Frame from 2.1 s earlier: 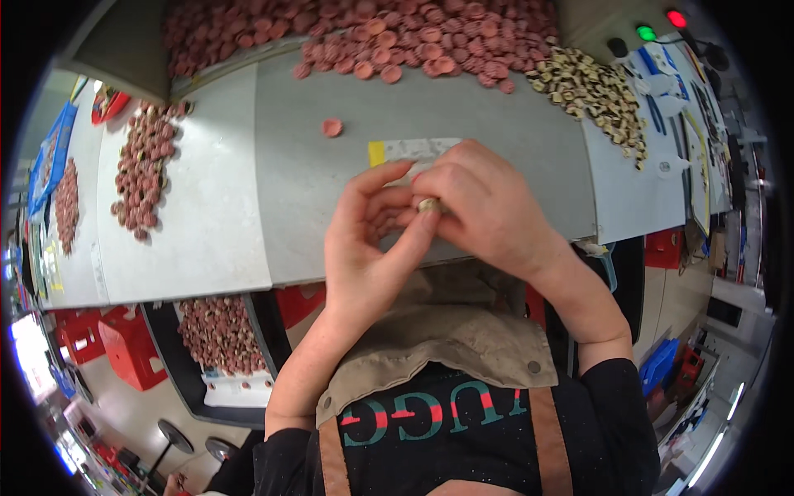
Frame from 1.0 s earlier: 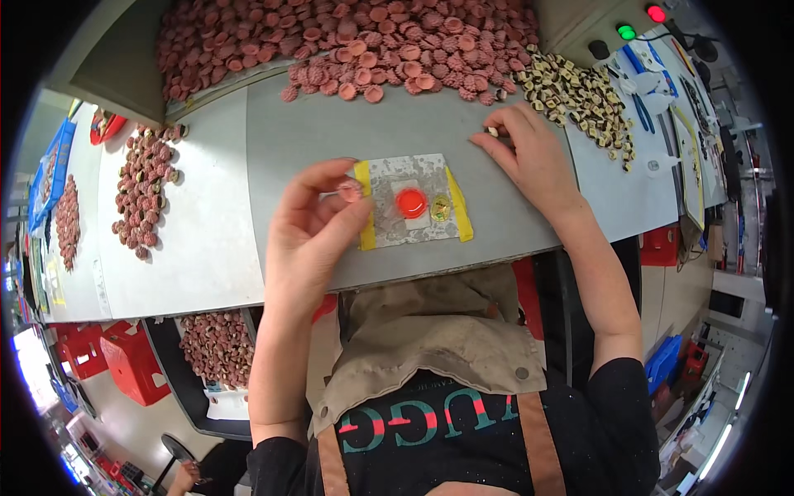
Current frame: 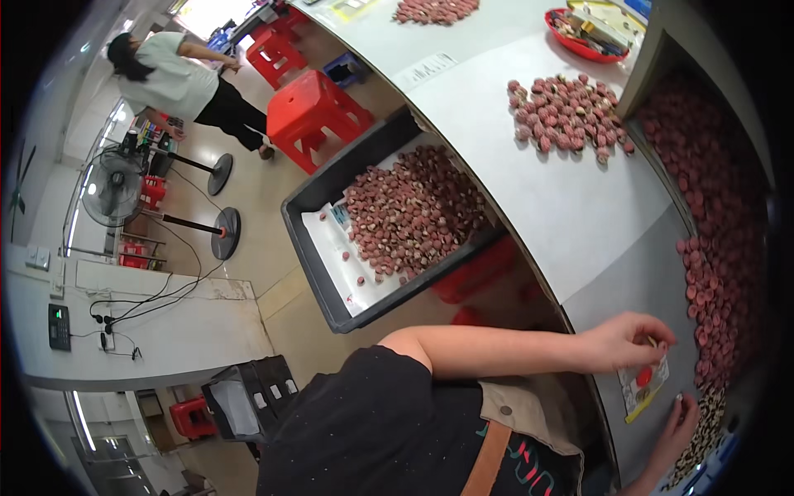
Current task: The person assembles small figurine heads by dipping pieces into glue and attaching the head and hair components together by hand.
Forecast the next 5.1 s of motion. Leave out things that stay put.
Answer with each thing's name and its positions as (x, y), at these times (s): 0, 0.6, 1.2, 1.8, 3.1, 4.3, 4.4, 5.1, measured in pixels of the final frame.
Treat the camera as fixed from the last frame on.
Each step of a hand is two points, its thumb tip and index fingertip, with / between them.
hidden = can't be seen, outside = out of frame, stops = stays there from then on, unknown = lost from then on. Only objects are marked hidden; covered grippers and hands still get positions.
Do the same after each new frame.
pink figurine hair piece: (661, 343) (664, 347) (681, 368) (667, 383) (652, 323) hidden hidden hidden
cream and brown figurine head: (679, 398) (673, 383) (660, 385) (664, 388) (643, 320) hidden hidden hidden
pink figurine hair piece: hidden hidden hidden hidden hidden (664, 320) (661, 331) (658, 347)
left hand: (662, 352)/(668, 343) (656, 353)/(663, 339) (671, 365)/(680, 352) (656, 381)/(663, 371) (635, 322)/(652, 307) (659, 329)/(670, 310) (656, 339)/(670, 320) (656, 336)/(668, 332)
right hand: (681, 407)/(686, 399) (674, 396)/(681, 385) (659, 396)/(668, 385) (660, 399)/(672, 389) (669, 404)/(687, 395) (670, 408)/(686, 395) (671, 409)/(687, 396) (680, 395)/(690, 379)

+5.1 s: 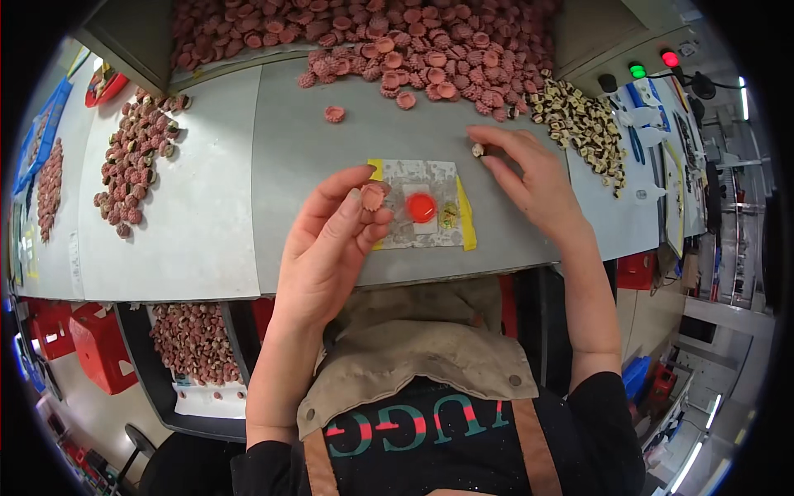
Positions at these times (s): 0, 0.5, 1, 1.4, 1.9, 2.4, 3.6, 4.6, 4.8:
pink figurine hair piece: (372, 196) (355, 201) (377, 197) hidden hidden hidden hidden hidden hidden
dark red plum: hidden hidden hidden outside outside outside (216, 494) (624, 178) (601, 178)
left hand: (347, 200)/(366, 169) (333, 210)/(350, 174) (354, 203)/(375, 173) (384, 189)/(408, 167) (373, 210)/(389, 184) (389, 198)/(402, 171) (180, 413)/(160, 354) (389, 212)/(389, 170) (400, 200)/(407, 165)
right hand: (492, 161)/(481, 138) (489, 161)/(487, 148) (495, 168)/(492, 150) (507, 155)/(500, 141) (503, 155)/(495, 134) (515, 202)/(508, 190) outside (648, 188)/(637, 154) (611, 185)/(608, 160)

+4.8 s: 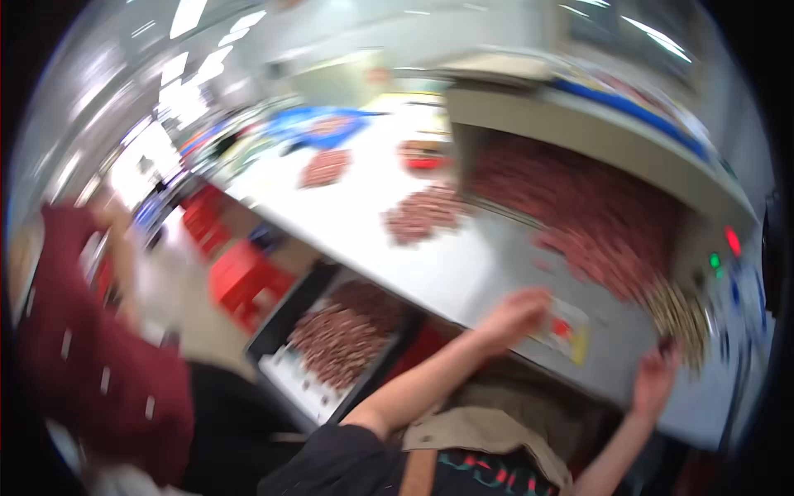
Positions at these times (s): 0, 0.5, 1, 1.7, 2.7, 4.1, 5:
dark red plum: (665, 345) (658, 344) (659, 345) (657, 346) (626, 310) hidden (644, 326)
left hand: (537, 303)/(547, 293) (546, 301)/(552, 293) (546, 301)/(552, 294) (539, 299)/(547, 291) (511, 284)/(523, 275) (526, 295)/(537, 286) (525, 285)/(532, 276)
right hand: (672, 351)/(675, 332) (669, 347)/(664, 336) (667, 357)/(669, 329) (665, 354)/(664, 329) (650, 313)/(632, 266) (663, 491)/(602, 393) (675, 325)/(632, 251)

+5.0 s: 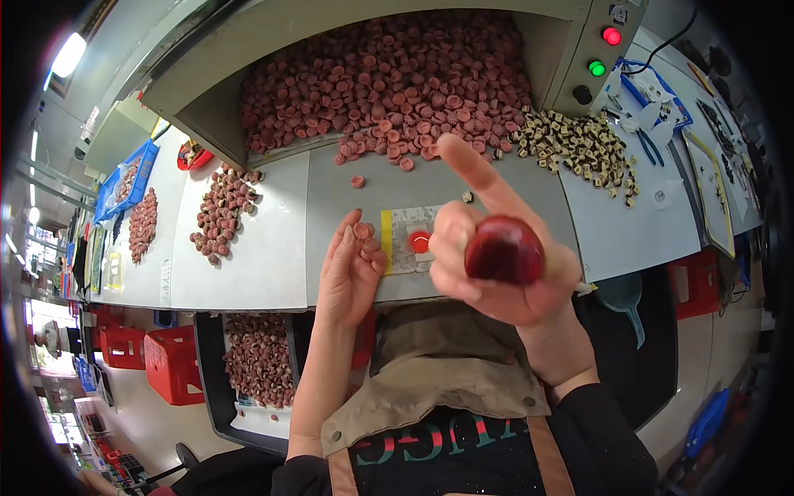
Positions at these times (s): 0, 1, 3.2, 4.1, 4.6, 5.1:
dark red plum: (504, 250) (466, 232) (441, 274) (436, 272) (440, 283) (445, 292)
right hand: (553, 260)/(430, 144) (507, 232)/(424, 161) (448, 289)/(414, 208) (444, 284)/(409, 207) (450, 299)/(412, 217) (458, 308)/(414, 226)

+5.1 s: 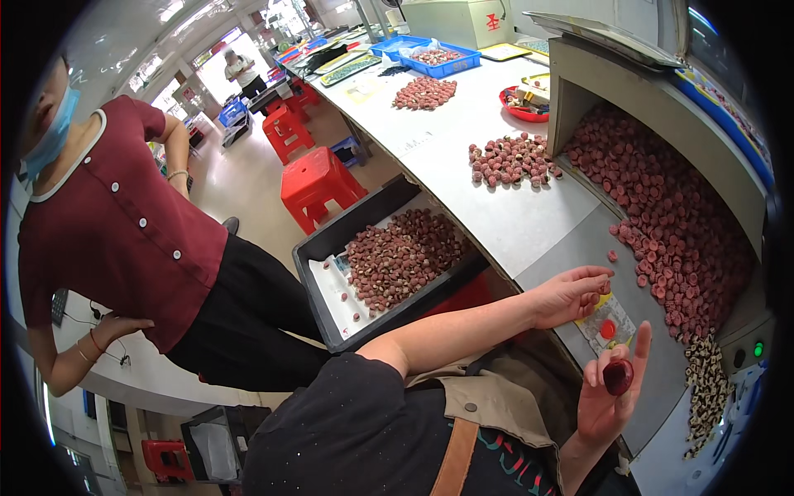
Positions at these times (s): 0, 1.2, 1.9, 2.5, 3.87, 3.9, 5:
pink figurine hair piece: (603, 288) hidden (592, 278) (598, 280) (587, 272) stops
dark red plum: (618, 376) (610, 368) (610, 321) (620, 340) (686, 408) (692, 401) hidden
left hand: (600, 277)/(609, 272) (600, 275)/(609, 273) (589, 269)/(600, 267) (594, 271)/(606, 269) (583, 264)/(596, 262) stops
right hand: (626, 390)/(640, 321) (622, 383)/(626, 315) (636, 330)/(619, 285) (640, 356)/(649, 304) (647, 463)/(707, 329) (644, 467)/(717, 319) (690, 366)/(689, 361)

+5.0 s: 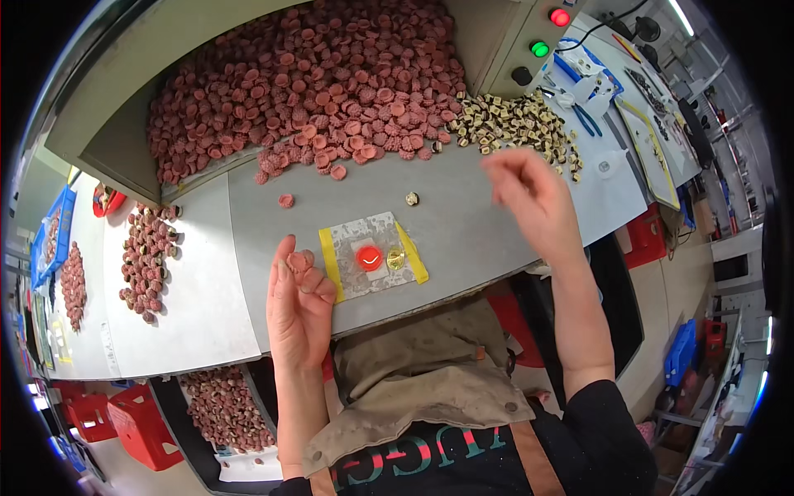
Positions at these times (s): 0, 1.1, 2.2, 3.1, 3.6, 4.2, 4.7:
pink figurine hair piece: (298, 262) (299, 255) (321, 239) (315, 248) (317, 250) (318, 251) (326, 254)
cream and brown figurine head: hidden hidden (440, 192) (438, 201) (360, 249) (358, 251) (353, 240)
left hand: (280, 269)/(290, 236) (282, 263)/(293, 234) (304, 246)/(315, 221) (296, 257)/(308, 230) (301, 260)/(307, 232) (305, 261)/(311, 236) (309, 259)/(322, 238)
right hand: (497, 172)/(489, 168) (483, 106)/(484, 101) (453, 201)/(444, 184) (447, 202)/(442, 192) (374, 251)/(364, 241) (372, 251)/(361, 242) (366, 248)/(357, 229)

